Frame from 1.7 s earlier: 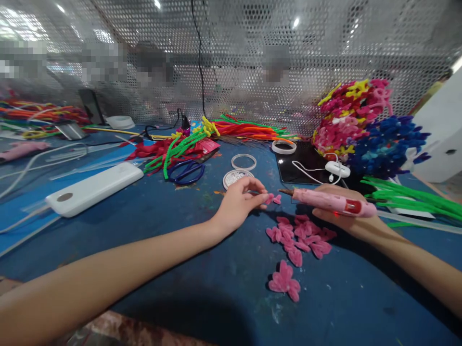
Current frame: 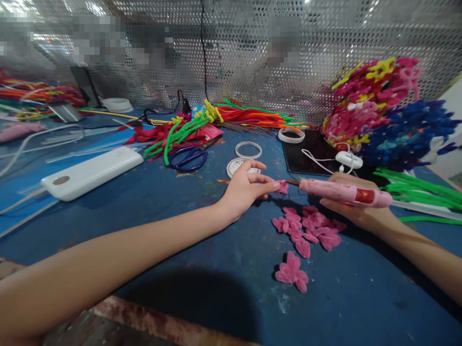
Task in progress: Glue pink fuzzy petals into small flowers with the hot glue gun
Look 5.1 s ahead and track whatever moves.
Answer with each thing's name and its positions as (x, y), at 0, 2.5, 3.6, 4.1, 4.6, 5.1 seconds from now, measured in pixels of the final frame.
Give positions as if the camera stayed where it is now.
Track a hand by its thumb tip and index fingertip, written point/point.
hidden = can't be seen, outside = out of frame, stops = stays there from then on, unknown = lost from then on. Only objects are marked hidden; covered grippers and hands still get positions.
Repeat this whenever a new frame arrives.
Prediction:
pink hot glue gun: hidden (330, 171) (345, 171) stops
small pink fuzzy petal piece: (282, 187) (283, 186) (313, 213) (338, 213) (331, 217) (318, 217)
pink fuzzy flower: (292, 273) (292, 273) (292, 273) (292, 273) (301, 264) (311, 214)
left hand: (282, 186)/(266, 170) (283, 184)/(261, 167) (315, 215)/(284, 187) (303, 239)/(289, 231) (295, 269)/(289, 250) (310, 221)/(271, 195)

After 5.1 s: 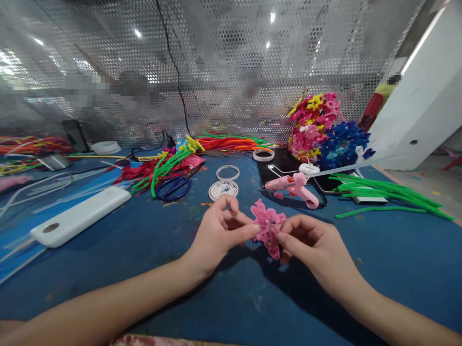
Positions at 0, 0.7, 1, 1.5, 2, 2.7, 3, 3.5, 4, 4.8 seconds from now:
pink fuzzy flower: (266, 223) (269, 230) (269, 228) (269, 229) (268, 228) (267, 227) (269, 231) (273, 243) (269, 238) (272, 246)
left hand: (263, 228)/(236, 213) (268, 242)/(240, 221) (264, 236)/(239, 221) (257, 238)/(240, 233) (260, 235)/(238, 224) (261, 233)/(233, 221) (269, 239)/(244, 218) (269, 247)/(273, 262) (268, 244)/(264, 239) (263, 246)/(262, 245)
right hand: (273, 238)/(282, 241) (276, 239)/(283, 240) (277, 237)/(283, 239) (275, 234)/(282, 241) (274, 236)/(281, 241) (274, 238)/(279, 246) (287, 230)/(284, 234) (306, 260)/(285, 262) (291, 244)/(285, 246) (280, 254)/(282, 256)

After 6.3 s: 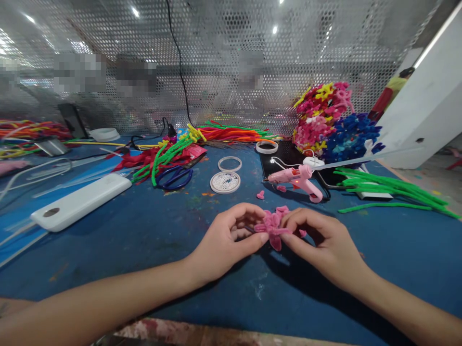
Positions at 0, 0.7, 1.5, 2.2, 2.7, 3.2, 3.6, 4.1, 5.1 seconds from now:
left hand: (271, 238)/(268, 224) (270, 235)/(268, 233) (269, 231)/(267, 232) (270, 230)/(266, 230) (270, 233)/(268, 233) (267, 220)/(269, 217) (275, 233)/(283, 234) (275, 237)/(273, 238) (267, 233)/(269, 234)
right hand: (283, 234)/(287, 240) (278, 238)/(280, 240) (278, 236)/(283, 240) (276, 233)/(282, 240) (278, 236)/(285, 244) (286, 228)/(287, 234) (293, 242)/(286, 250) (280, 230)/(282, 233) (274, 240)/(277, 240)

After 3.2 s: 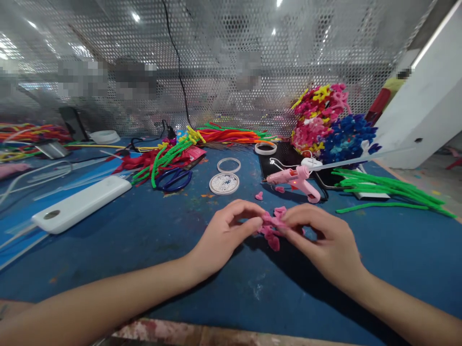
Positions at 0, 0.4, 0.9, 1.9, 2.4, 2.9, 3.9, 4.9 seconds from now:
pink fuzzy flower: (271, 222) (273, 231) (270, 231) (267, 229) (277, 221) (279, 217) (282, 225) (278, 248)
left hand: (265, 220)/(266, 217) (272, 232)/(280, 234) (272, 237)/(271, 238) (265, 233)/(267, 235) (242, 192)/(232, 195) (248, 204)/(256, 203) (254, 210)/(251, 207) (262, 223)/(252, 226)
right hand: (283, 228)/(285, 234) (290, 241)/(283, 250) (277, 230)/(279, 233) (271, 240)/(275, 240) (281, 223)/(286, 227) (283, 220)/(289, 223) (296, 231)/(295, 236) (304, 266)/(289, 275)

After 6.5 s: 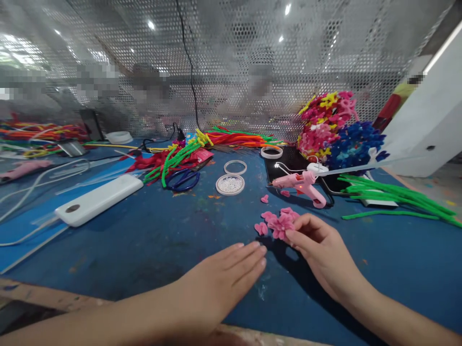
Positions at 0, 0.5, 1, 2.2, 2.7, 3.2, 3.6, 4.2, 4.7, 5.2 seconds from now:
pink fuzzy flower: (282, 226) (289, 217) (290, 217) (287, 229) (286, 231) (287, 236) (288, 240) (286, 236) (287, 237) (285, 229)
left hand: outside/(271, 271) (267, 319)/(266, 245) (311, 298)/(305, 330) (285, 230)/(282, 230) (284, 233)/(281, 233) (286, 237)/(282, 239) (286, 239)/(282, 243) (288, 234)/(281, 238) (289, 235)/(281, 238) (283, 228)/(278, 230)
right hand: (285, 231)/(292, 234) (294, 221)/(301, 223) (295, 222)/(304, 225) (288, 237)/(295, 235) (288, 231)/(292, 231) (290, 234)/(301, 251) (291, 235)/(311, 255) (292, 229)/(310, 248) (292, 230)/(310, 250) (289, 231)/(297, 251)

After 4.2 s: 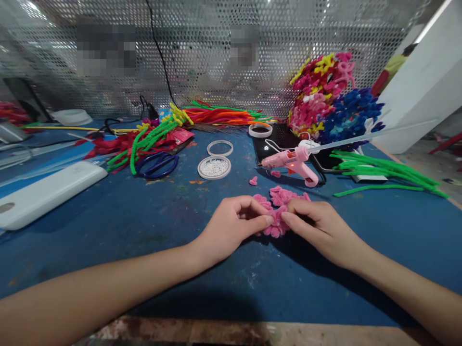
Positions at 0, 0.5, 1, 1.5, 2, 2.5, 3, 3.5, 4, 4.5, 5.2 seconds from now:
pink fuzzy flower: (276, 222) (277, 223) (274, 214) (273, 214) (273, 214) (273, 214) (273, 214) (274, 214) (277, 205) (277, 207) (283, 195)
left hand: (278, 220)/(270, 224) (279, 221)/(270, 225) (272, 214)/(266, 216) (271, 211)/(265, 215) (270, 211)/(265, 216) (271, 210)/(265, 216) (271, 210)/(264, 215) (263, 196)/(262, 198) (277, 216)/(270, 217) (276, 218)/(269, 221) (230, 178)/(249, 191)
right hand: (282, 214)/(301, 232) (283, 215)/(302, 234) (279, 216)/(287, 236) (278, 218)/(293, 235) (278, 218)/(294, 235) (278, 218)/(295, 235) (278, 219)/(295, 235) (279, 217)/(288, 237) (281, 210)/(283, 220) (281, 201)/(288, 220) (294, 189)/(297, 206)

